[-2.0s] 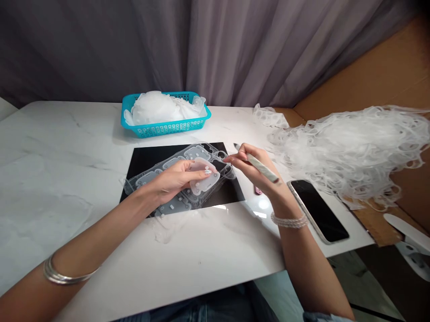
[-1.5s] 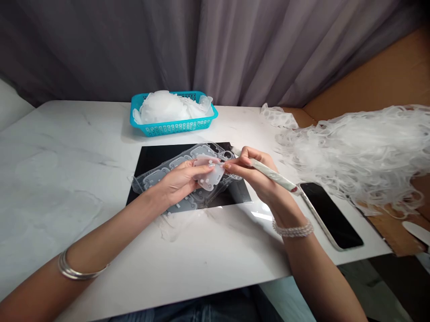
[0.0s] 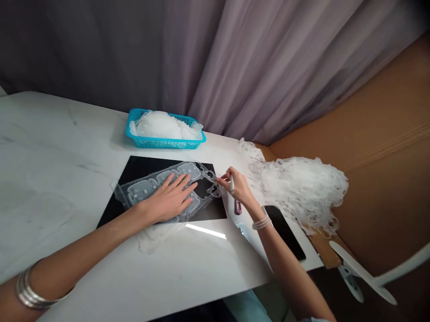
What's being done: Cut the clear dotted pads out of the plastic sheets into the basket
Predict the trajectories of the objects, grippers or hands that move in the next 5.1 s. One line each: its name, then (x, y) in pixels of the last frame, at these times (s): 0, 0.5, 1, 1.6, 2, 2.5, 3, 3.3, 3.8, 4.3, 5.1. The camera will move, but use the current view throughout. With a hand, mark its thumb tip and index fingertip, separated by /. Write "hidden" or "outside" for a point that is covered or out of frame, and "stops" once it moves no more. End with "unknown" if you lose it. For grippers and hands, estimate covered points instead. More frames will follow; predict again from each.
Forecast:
white craft knife: (232, 183) (228, 176) (210, 177) (206, 189) (200, 189) (248, 158) (226, 183) (216, 181) (218, 168) (223, 161) (248, 150)
clear plastic sheet of pads: (171, 191) (171, 193) (173, 197) (173, 197) (173, 197) (173, 197) (173, 197) (173, 197) (182, 197) stops
clear dotted pad: (189, 171) (189, 171) (189, 171) (189, 171) (189, 171) (222, 162) (189, 183) (187, 186) (171, 159) (178, 165) (178, 164)
left hand: (193, 197)/(198, 183) (177, 200)/(180, 181) (187, 192)/(188, 179) (185, 193)/(187, 182) (186, 196)/(186, 179) (184, 195)/(187, 179) (191, 159)/(198, 174) (192, 179)/(195, 181) (172, 148)/(173, 147) (174, 152)/(181, 153) (168, 149)/(184, 156)
right hand: (221, 179)/(230, 179) (216, 164)/(215, 170) (192, 170)/(189, 171) (191, 180)/(187, 185) (188, 179)/(182, 175) (229, 154)/(227, 153) (203, 176)/(194, 177) (201, 164)/(211, 174) (211, 161)/(217, 165) (192, 161)/(210, 162) (229, 127)/(221, 145)

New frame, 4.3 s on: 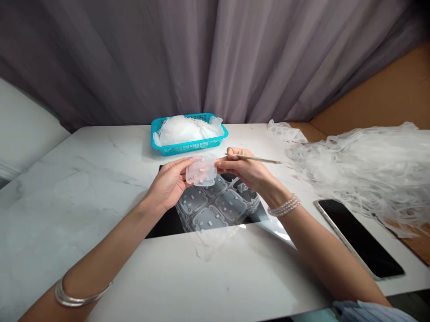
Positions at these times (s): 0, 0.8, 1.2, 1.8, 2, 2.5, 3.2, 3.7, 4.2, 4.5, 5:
white craft knife: (253, 158) (286, 140) (290, 134) (258, 153) (253, 163) (250, 182) (226, 199) (235, 219) (225, 216) (241, 189) (235, 207)
clear dotted pad: (202, 171) (201, 169) (175, 118) hidden hidden hidden hidden hidden hidden hidden hidden
left hand: (195, 158)/(202, 157) (189, 155)/(206, 159) (178, 121)/(185, 111) (202, 189)/(210, 175) (202, 200)/(207, 185) (204, 212)/(207, 194) (204, 212)/(206, 196) (205, 212)/(207, 196) (205, 213)/(205, 195) stops
right hand: (216, 164)/(236, 161) (253, 117)/(246, 139) (268, 113)/(245, 129) (243, 147)/(238, 160) (240, 157)/(238, 170) (226, 174)/(223, 173) (204, 192)/(203, 195) (210, 199)/(209, 204) (208, 197)/(197, 191) (222, 180)/(214, 180) (212, 199)/(206, 195)

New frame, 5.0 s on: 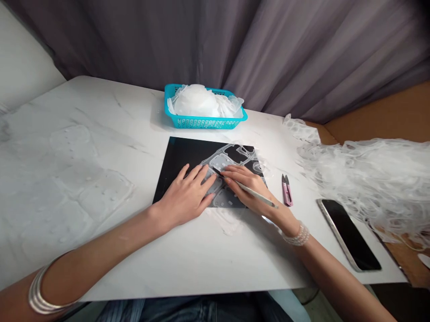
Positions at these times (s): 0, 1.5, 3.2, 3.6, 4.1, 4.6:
white craft knife: (250, 191) (267, 226) hidden (318, 193) (277, 124) (257, 189)
clear plastic sheet of pads: (221, 176) (221, 176) (221, 176) (225, 179) (238, 180) (229, 180)
clear dotted pad: (221, 164) (221, 164) (221, 164) (223, 167) (219, 175) (224, 173)
left hand: (212, 192)/(215, 174) (234, 213)/(236, 194) (236, 210)/(239, 188) (223, 155)/(217, 149) (213, 169)/(211, 178) (215, 191)/(214, 185)
right hand: (228, 179)/(219, 174) (246, 202)/(234, 192) unknown

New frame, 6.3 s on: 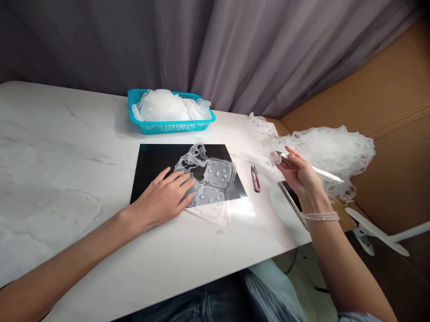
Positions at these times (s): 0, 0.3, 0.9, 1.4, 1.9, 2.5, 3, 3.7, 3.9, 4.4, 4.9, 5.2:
white craft knife: (266, 168) (284, 170) (299, 178) (292, 176) (282, 186) (214, 224) (207, 233) (201, 242) (204, 237) (288, 161) (271, 188) (234, 176)
clear dotted pad: (225, 165) (238, 165) (205, 186) (197, 182) hidden hidden hidden hidden hidden hidden hidden hidden
clear dotted pad: hidden hidden hidden hidden (185, 186) (185, 186) (185, 186) (185, 186) (185, 186) (247, 159) (195, 187) (189, 187)
left hand: (193, 191)/(197, 180) (205, 172)/(209, 172) (188, 163)/(215, 171) (184, 159)/(204, 164) (187, 149)/(190, 126) (177, 224)/(177, 202) (177, 224)/(175, 203) (175, 226)/(175, 209) (173, 223)/(176, 204) (170, 222)/(179, 200) (202, 174)/(206, 185) (202, 188)/(201, 190)

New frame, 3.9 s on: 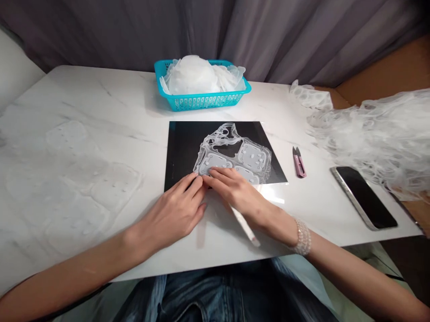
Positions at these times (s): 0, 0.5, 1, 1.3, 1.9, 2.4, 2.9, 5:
white craft knife: (241, 219) (363, 137) (355, 170) (281, 156) (269, 169) (281, 163) (260, 168) outside
clear dotted pad: (215, 164) (290, 138) (226, 168) (220, 167) (222, 170) (213, 165) (228, 174) hidden
left hand: (206, 202)/(207, 184) (203, 200)/(212, 180) (240, 152)/(242, 165) (238, 168)/(236, 170) (249, 163)/(242, 167) (242, 161)/(235, 160) (259, 170)/(259, 173) (226, 159)/(233, 147)
right hand: (213, 186)/(199, 180) (326, 124)/(320, 117) (325, 139)/(257, 157) (253, 153)/(264, 152) (251, 155)/(263, 156) (252, 156)/(267, 153) (248, 158)/(258, 160) outside

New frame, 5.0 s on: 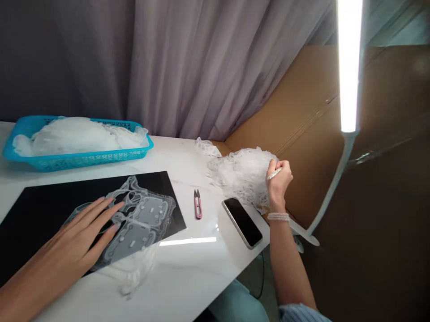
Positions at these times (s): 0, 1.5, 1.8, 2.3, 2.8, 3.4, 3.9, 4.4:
white craft knife: (275, 173) (172, 241) (161, 246) (159, 249) (179, 203) (214, 181) (179, 200) (165, 207)
clear plastic sheet of pads: (128, 224) (128, 224) (128, 224) (128, 224) (128, 224) (116, 218) (105, 221) (105, 221)
clear dotted pad: (151, 211) (151, 211) (151, 211) (151, 211) (146, 204) (187, 180) (121, 217) (124, 220)
left hand: (112, 225)/(125, 206) (128, 253)/(131, 227) (127, 253)/(131, 232) (125, 254)/(131, 235) (125, 256)/(134, 229) (113, 236)/(125, 236) (60, 208)/(120, 205) (64, 211)/(125, 207)
right hand: (273, 160)/(275, 167) (143, 236)/(137, 239) (136, 236)/(127, 240) (136, 234)/(123, 231) (159, 200)/(151, 198) (199, 173)/(195, 168) (181, 172)/(137, 196) (123, 213)/(153, 208)

